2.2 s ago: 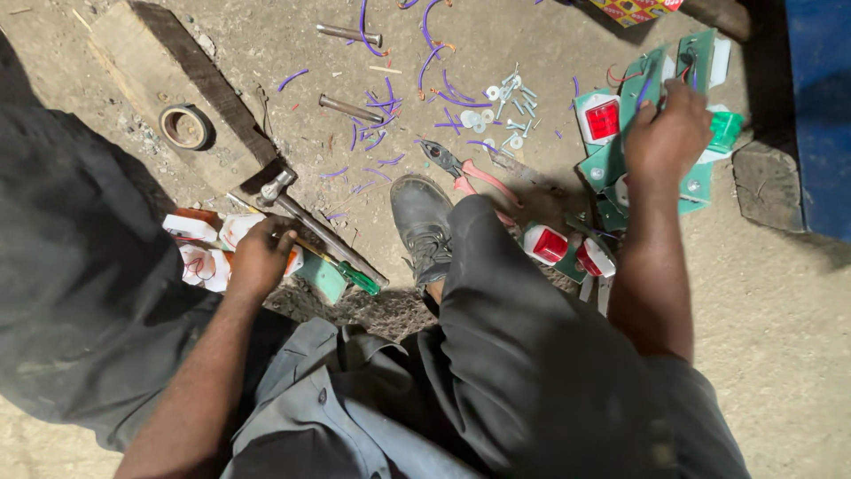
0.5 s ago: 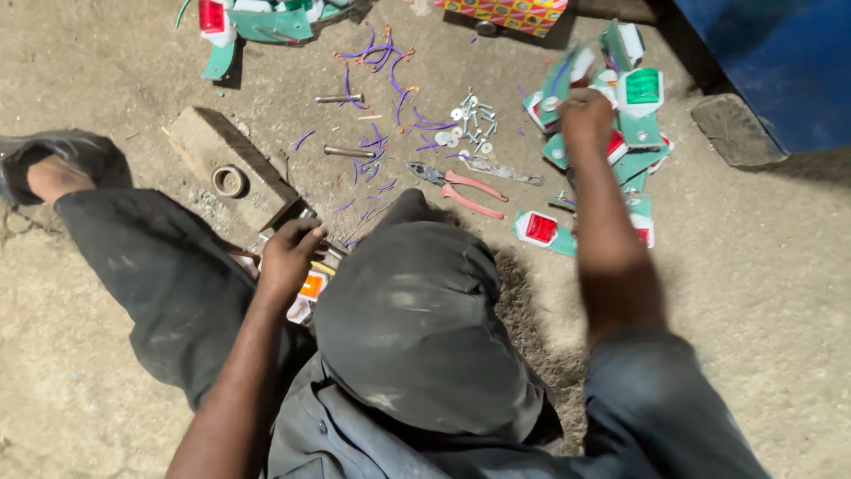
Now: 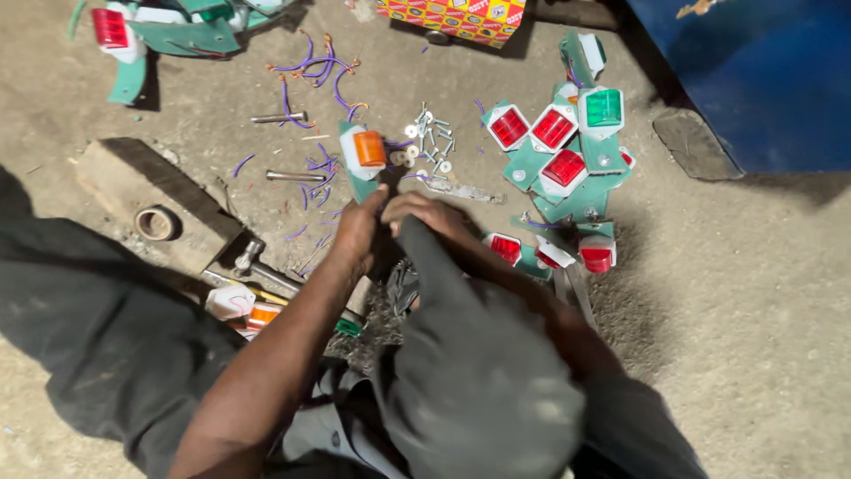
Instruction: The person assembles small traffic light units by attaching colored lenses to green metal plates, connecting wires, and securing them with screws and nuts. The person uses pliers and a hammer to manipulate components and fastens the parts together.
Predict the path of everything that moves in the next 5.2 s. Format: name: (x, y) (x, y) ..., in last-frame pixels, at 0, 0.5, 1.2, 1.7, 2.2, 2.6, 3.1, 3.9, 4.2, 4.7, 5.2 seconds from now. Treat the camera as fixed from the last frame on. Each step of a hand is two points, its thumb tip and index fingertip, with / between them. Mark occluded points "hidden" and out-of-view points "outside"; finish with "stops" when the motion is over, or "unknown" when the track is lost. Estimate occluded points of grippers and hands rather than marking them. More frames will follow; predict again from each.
amber light unit on green plate: (364, 153) (361, 165) (359, 167) (344, 168) (337, 178) (338, 165) (345, 172) (331, 174) (326, 175) (313, 169) (345, 177)
green light unit on green plate: (601, 113) (608, 118) (408, 157) (396, 159) (391, 159) (395, 161) (399, 154) (368, 141) (370, 139) (358, 144) (393, 159)
red light unit on green plate: (553, 129) (553, 129) (553, 129) (569, 108) hidden hidden hidden hidden hidden hidden hidden
red light unit on green plate: (564, 169) (564, 169) (564, 169) (564, 169) (564, 169) (550, 184) (444, 140) (402, 135) hidden hidden hidden
red light unit on green plate: (508, 129) (508, 129) (508, 129) (508, 129) (508, 129) (508, 129) (508, 129) (473, 126) (419, 158) (413, 179) (427, 187)
left hand: (382, 184)/(394, 189) (382, 195)/(389, 184) (407, 189)/(405, 179) (388, 190)/(402, 185) (387, 192)/(396, 185) (383, 192)/(386, 180) (392, 191)/(403, 183) (374, 179)/(393, 173) (375, 185)/(378, 178) (362, 189)/(359, 177) (389, 202)/(384, 189)
right hand: (397, 228)/(389, 219) (613, 137)/(624, 133) (460, 191)/(460, 173) (535, 155)/(537, 145) (451, 210)/(449, 196) (572, 150)/(592, 122) (448, 199)/(454, 188) (475, 191)/(482, 184) (392, 225)/(392, 219) (546, 205)/(599, 188) (634, 190)/(654, 169)

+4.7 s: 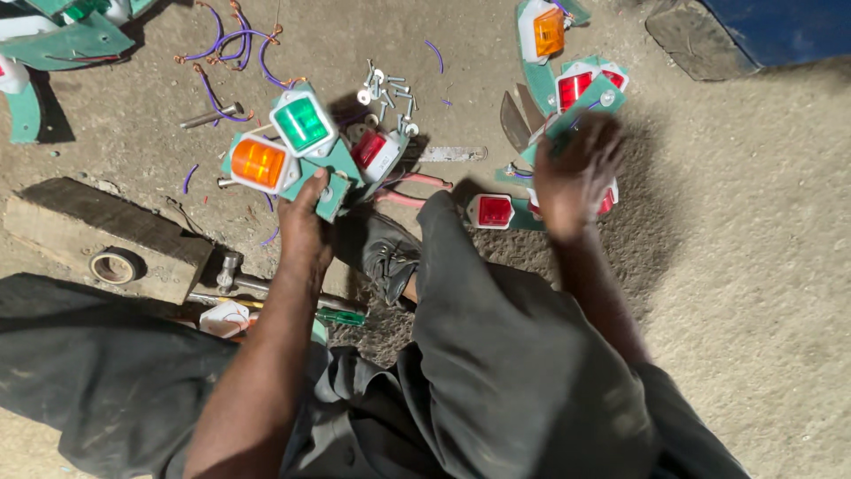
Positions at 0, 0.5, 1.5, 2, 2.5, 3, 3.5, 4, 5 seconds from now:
amber light unit on green plate: (262, 165) (301, 164) (314, 149) (295, 162) (284, 179) (265, 165) (241, 149) (250, 149) (276, 163)
green light unit on green plate: (303, 125) (349, 132) (368, 129) (377, 109) (329, 133) (302, 130) hidden hidden hidden
red light unit on green plate: (374, 152) (392, 158) hidden hidden (389, 174) (375, 151) (365, 115) (359, 144) (361, 122)
amber light unit on green plate: (580, 117) (573, 129) (399, 178) (366, 171) (345, 167) (260, 160) (260, 112) (281, 120) (294, 121)
red light unit on green plate: (608, 198) (608, 198) (608, 198) (608, 198) (608, 198) (592, 197) (436, 191) (383, 184) (396, 126)
left hand: (322, 175)/(318, 159) (356, 182)/(349, 166) (347, 173)/(352, 164) (327, 196)/(352, 169) (325, 201)/(338, 182) (293, 197)/(307, 176) (292, 169)/(308, 141) (294, 172)/(314, 154) (318, 165)/(331, 151)
right hand: (531, 144)/(586, 114) (627, 108)/(647, 77) (397, 149)/(373, 143) (331, 172)/(329, 168) (537, 160)/(542, 150) (616, 172)/(616, 163) (406, 173)/(397, 165) (398, 174)/(389, 177) (377, 169)/(370, 154)

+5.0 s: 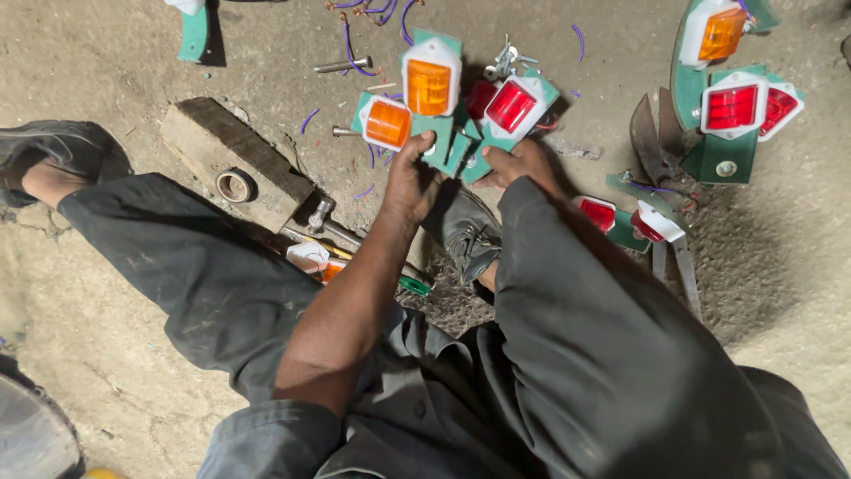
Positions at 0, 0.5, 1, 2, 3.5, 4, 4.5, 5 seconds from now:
amber light unit on green plate: (387, 124) (366, 124) (346, 134) (217, 279) (229, 296) (234, 289) (236, 284) (244, 276)
green light unit on green plate: hidden hidden hidden (212, 213) (233, 233) (246, 225) (249, 219) (258, 211)
amber light unit on green plate: (429, 85) (401, 84) (356, 95) (188, 255) (217, 262) (229, 252) (234, 248) (246, 241)
red light unit on green plate: (512, 109) (469, 96) (441, 108) (288, 212) (302, 228) (314, 223) (317, 220) (330, 217)
red light unit on green plate: (597, 216) (597, 216) (597, 216) (597, 216) (606, 215) (682, 153) (707, 87) (806, 89)
red light unit on green plate: (654, 222) (654, 222) (654, 222) hidden (570, 220) (621, 170) (654, 105) (668, 94)
pair of red light units on green plates: (747, 108) (747, 108) (747, 108) (747, 108) (747, 108) (747, 108) (770, 101) outside
left hand: (426, 134)/(439, 122) (414, 136)/(423, 120) (393, 149)/(405, 134) (263, 271)/(265, 230) (276, 285)/(275, 261) (285, 278)/(286, 249) (287, 275)/(286, 245) (295, 270)/(294, 242)
right hand: (481, 150)/(476, 133) (458, 158)/(467, 133) (428, 174)/(447, 147) (650, 189)/(644, 168) (588, 230)/(634, 201) (644, 184)/(705, 151) (681, 134)/(713, 106) (745, 104)/(763, 82)

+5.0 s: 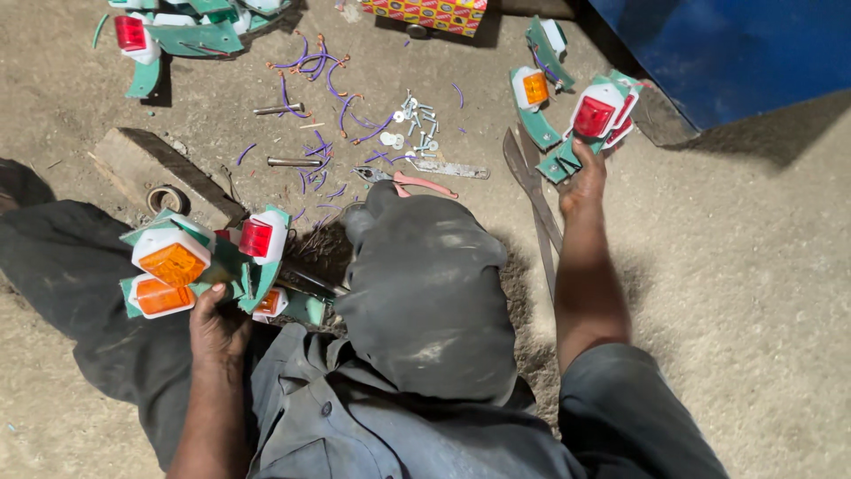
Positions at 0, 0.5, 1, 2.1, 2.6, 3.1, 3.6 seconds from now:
amber light unit on green plate: (164, 295) (166, 298) (175, 290) (177, 289) (172, 290) (176, 288) (185, 283)
amber light unit on green plate: (172, 259) (178, 260) (194, 255) (197, 253) (192, 254) (196, 253) (214, 248)
red light unit on green plate: (262, 238) (266, 239) (278, 240) (277, 240) (273, 238) (275, 239) (287, 241)
red light unit on green plate: (596, 116) (568, 100) (488, 80) (477, 121) (464, 110) (483, 118) (495, 90)
red light unit on green plate: (525, 134) (532, 124) (481, 121) (486, 151) (474, 143) (504, 141) (504, 124)
pair of red light units on green plates: (622, 113) (606, 104) (531, 50) (515, 79) (509, 70) (510, 60) (545, 45)
left hand: (222, 288)/(223, 265) (225, 290)/(224, 269) (233, 288)/(227, 263) (235, 285)/(229, 262) (230, 284)/(228, 263) (234, 283)/(228, 259) (243, 280)/(234, 256)
right hand: (575, 140)/(585, 130) (553, 147)/(578, 129) (511, 118)/(551, 62) (507, 136)/(529, 94) (497, 126)/(521, 89) (522, 114)/(532, 68) (530, 101)/(550, 62)

